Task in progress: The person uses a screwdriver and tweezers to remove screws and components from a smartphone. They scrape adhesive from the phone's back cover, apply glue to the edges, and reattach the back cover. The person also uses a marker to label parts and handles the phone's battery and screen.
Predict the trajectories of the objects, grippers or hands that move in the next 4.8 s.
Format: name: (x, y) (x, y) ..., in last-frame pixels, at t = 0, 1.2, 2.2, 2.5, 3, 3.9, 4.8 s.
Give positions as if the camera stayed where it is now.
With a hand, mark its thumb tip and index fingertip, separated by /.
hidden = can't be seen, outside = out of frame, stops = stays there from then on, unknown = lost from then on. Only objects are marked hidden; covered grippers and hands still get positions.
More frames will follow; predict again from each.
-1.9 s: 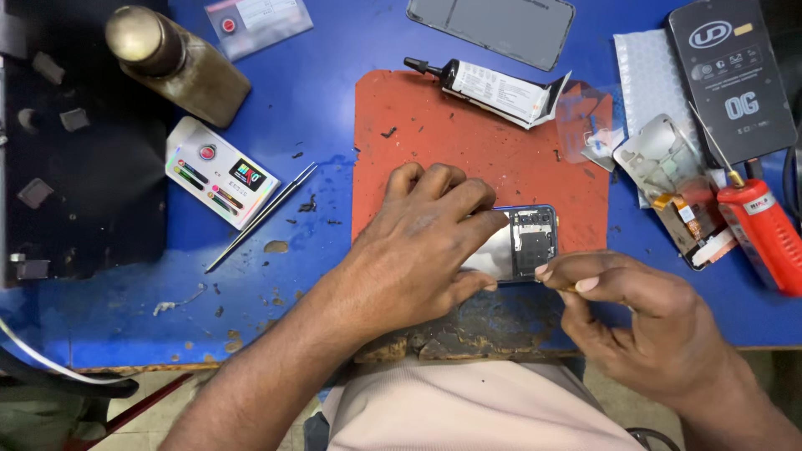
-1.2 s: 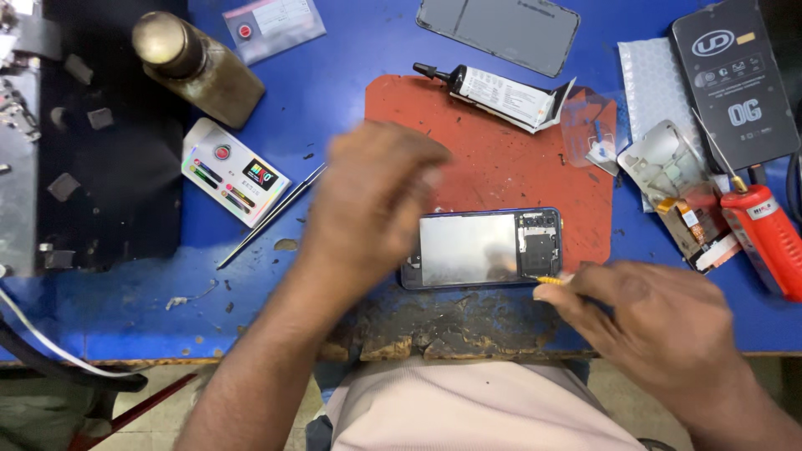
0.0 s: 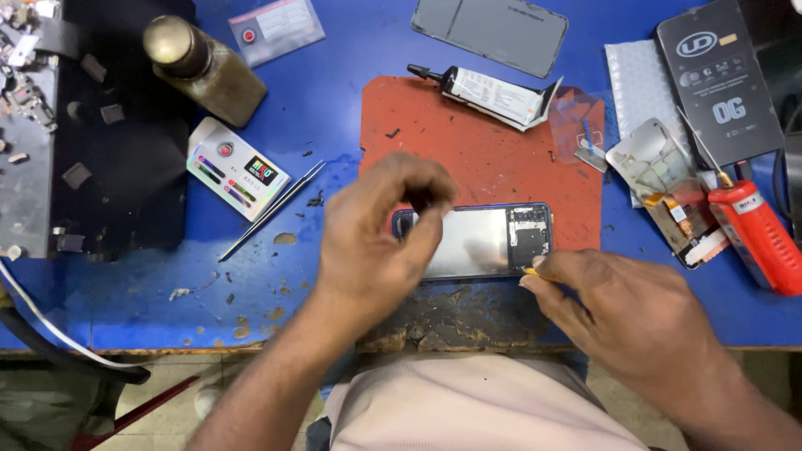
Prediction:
gold precision screwdriver: (533, 271) (753, 268) (652, 243) (674, 242) (658, 237) (746, 221) outside
left hand: (440, 209)/(443, 187) (649, 281)/(643, 216) (566, 256)/(580, 167) (559, 258)/(573, 171) (547, 252)/(554, 167) (578, 266)/(584, 182) (664, 274)/(641, 264)
right hand: (537, 294)/(562, 268) (704, 279)/(773, 245) (650, 267)/(674, 245) (638, 259)/(668, 243) (622, 256)/(643, 229) (702, 236)/(767, 194) outside

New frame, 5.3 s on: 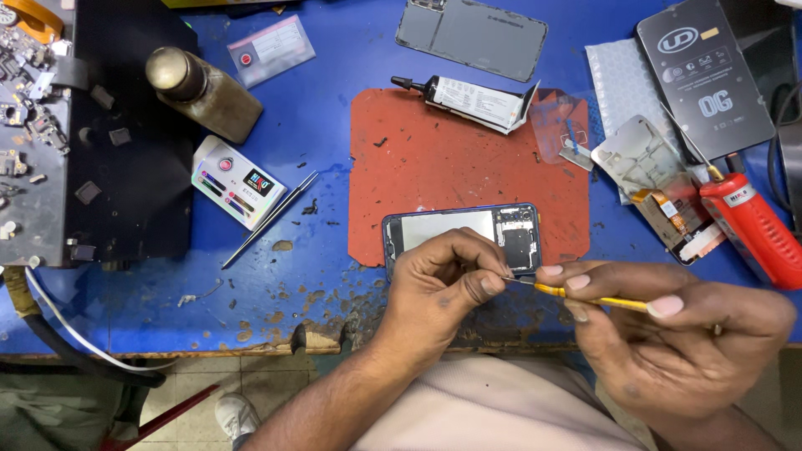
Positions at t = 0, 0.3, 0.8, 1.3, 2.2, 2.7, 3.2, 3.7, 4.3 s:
gold precision screwdriver: (612, 302) (615, 300) (625, 255) (609, 260) (552, 245) (592, 230) (635, 214) (612, 214) (612, 214)
gray phone back cover: (472, 35) (472, 35) (472, 35) (472, 35) (472, 35) (472, 35) (472, 35) (493, 35) (482, 33)
red rotary glue remover tool: (751, 228) (751, 228) (751, 228) (751, 228) (751, 228) (751, 228) (751, 228) (751, 228) outside
left hand: (502, 278)/(496, 273) (502, 274)/(499, 268) (467, 272)/(450, 195) (441, 252)/(422, 181) (360, 259)/(325, 170) (342, 254)/(312, 170) (354, 243)/(323, 165) (515, 16)/outside (549, 29)/outside
right hand: (582, 304)/(673, 294) (574, 295)/(663, 280) (574, 251)/(616, 224) (543, 244)/(556, 232) (480, 224)/(499, 204) (453, 223)/(461, 197) (574, 195)/(594, 182) (771, 193)/(801, 181) outside

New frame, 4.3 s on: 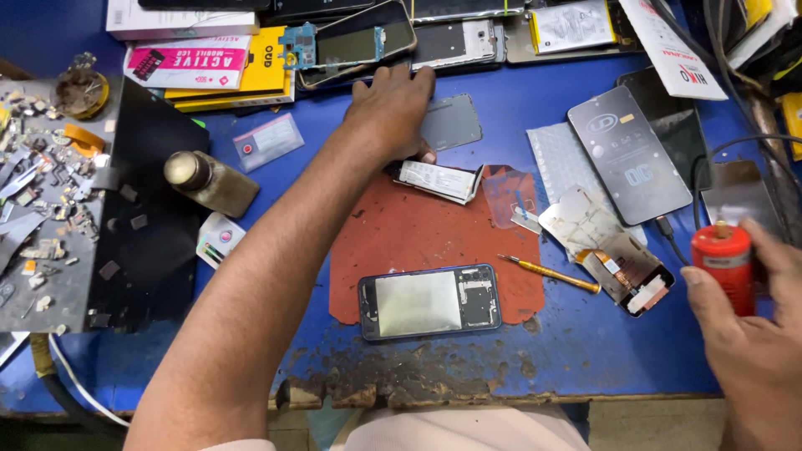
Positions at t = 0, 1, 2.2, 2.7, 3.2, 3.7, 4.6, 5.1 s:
gray phone back cover: (432, 124) (327, 246) (330, 268) (328, 268) (328, 270) (328, 270) (321, 265) (311, 265)
red rotary glue remover tool: (723, 266) (512, 304) (512, 319) (511, 322) (511, 322) (502, 327) (492, 340) (474, 345)
left hand: (428, 166)/(426, 86) (124, 273)/(234, 249) (158, 274)/(231, 269) (161, 280)/(237, 267) (161, 280)/(232, 267) (168, 286)/(237, 271) (161, 295)/(217, 274) (115, 323)/(175, 257)
right hand: (690, 266)/(740, 238) (391, 347)/(386, 297) (392, 363)/(392, 318) (394, 364)/(393, 322) (395, 366)/(395, 322) (389, 378)/(389, 330) (368, 385)/(365, 344) (350, 391)/(344, 352)

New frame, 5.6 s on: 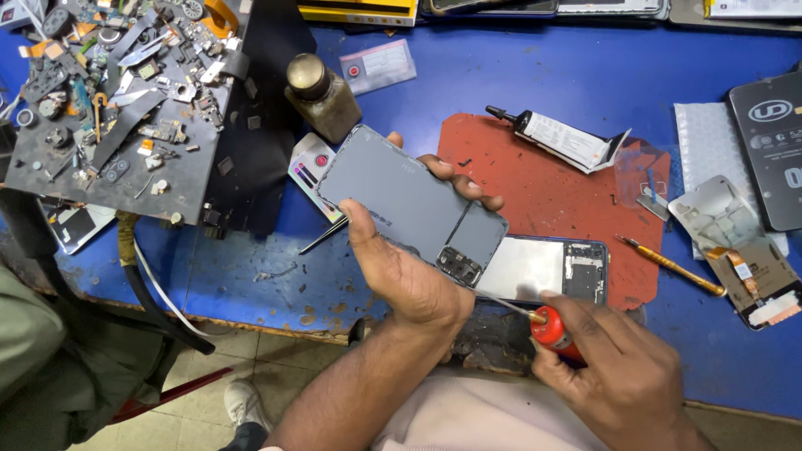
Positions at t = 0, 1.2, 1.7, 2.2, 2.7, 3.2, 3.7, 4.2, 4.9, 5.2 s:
gray phone back cover: (412, 207) (423, 209) (439, 217) (451, 227) (460, 235) (538, 258) (496, 275) (492, 273) stops
red rotary glue remover tool: (554, 332) (560, 335) (553, 331) (549, 335) (545, 340) (630, 309) (679, 282) (644, 285) (630, 304) (622, 310)
left hand: (336, 206)/(399, 140) (350, 224)/(411, 147) (367, 239)/(425, 149) (386, 265)/(435, 155) (406, 298)/(442, 153) (415, 340)/(478, 182) (486, 275)/(501, 253) (481, 271)/(492, 245) (477, 272)/(488, 244) (473, 271)/(485, 241)
right hand: (542, 344)/(556, 297) (545, 349)/(562, 300) (540, 346)/(557, 291) (536, 348)/(552, 296) (526, 357)/(537, 300) (625, 338)/(589, 277) (634, 302)/(654, 239) (625, 299)/(639, 251) (616, 317)/(634, 271) (609, 329)/(623, 278)

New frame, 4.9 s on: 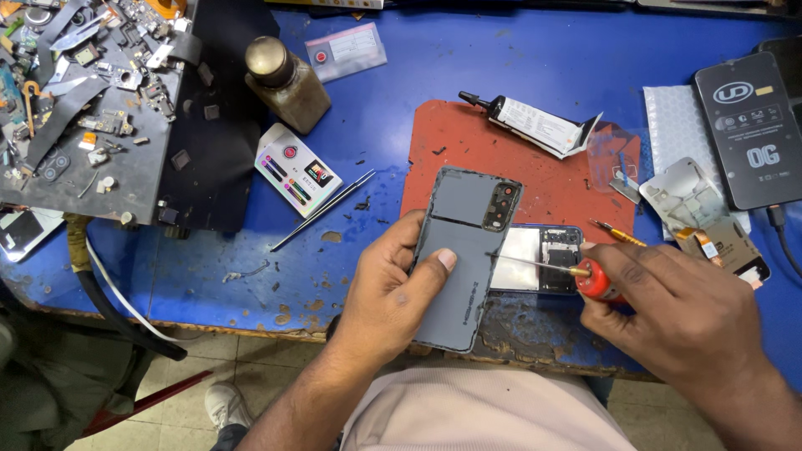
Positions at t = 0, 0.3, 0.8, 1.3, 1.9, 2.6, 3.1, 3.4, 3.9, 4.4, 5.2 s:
gray phone back cover: (461, 258) (457, 258) (442, 245) (434, 230) (433, 236) (419, 228) (426, 239) (393, 224) (398, 230) stops
red rotary glue remover tool: (599, 282) (591, 288) (569, 307) (558, 320) (570, 318) (571, 341) (542, 315) (571, 290) (575, 291) stops
left hand: (447, 256)/(458, 227) (442, 256)/(455, 224) (429, 243)/(442, 215) (420, 227)/(429, 196) (418, 222)/(420, 194) (403, 220)/(397, 193) (484, 269)/(504, 224) (444, 246)/(455, 203) (450, 249)/(456, 204) (458, 252)/(466, 209) (452, 247)/(458, 207)
right hand: (586, 296)/(601, 249) (580, 307)/(591, 256) (558, 327)/(564, 274) (553, 346)/(555, 289) (560, 336)/(562, 283) (557, 359)/(552, 305) (527, 341)/(514, 282) (551, 303)/(568, 253) (562, 299)/(579, 257) (570, 310)/(588, 262) (565, 311)/(585, 262)

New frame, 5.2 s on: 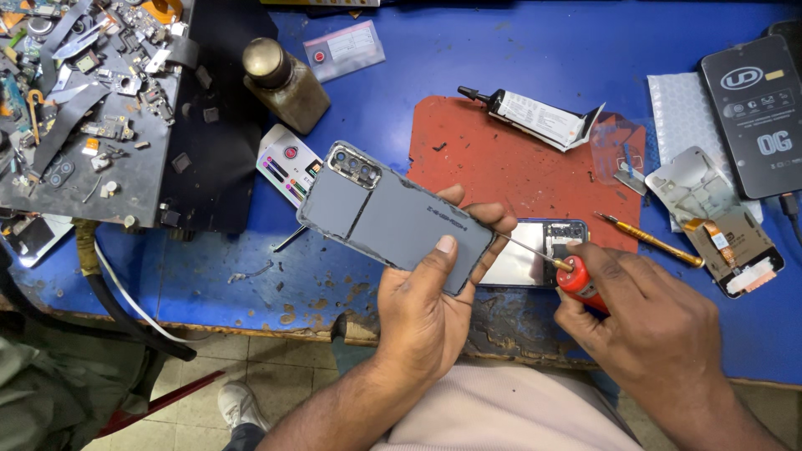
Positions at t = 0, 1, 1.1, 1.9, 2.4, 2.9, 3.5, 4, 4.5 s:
gray phone back cover: (397, 218) (413, 217) (414, 217) (412, 218) (414, 219) (417, 215) (421, 215) stops
red rotary glue remover tool: (581, 281) (597, 283) (598, 283) (612, 282) (591, 284) (593, 284) (608, 283) stops
left hand: (448, 237)/(455, 197) (461, 241)/(472, 197) (462, 241)/(473, 200) (460, 239)/(469, 190) (458, 238)/(467, 188) (458, 233)/(469, 186) (465, 237)/(472, 188) stops
right hand: (567, 301)/(586, 250) (583, 304)/(600, 249) (584, 304)/(600, 251) (588, 297)/(612, 251) (575, 298)/(595, 248) (577, 294)/(596, 250) (591, 296)/(608, 247) (594, 295)/(612, 246) (589, 299)/(606, 250)

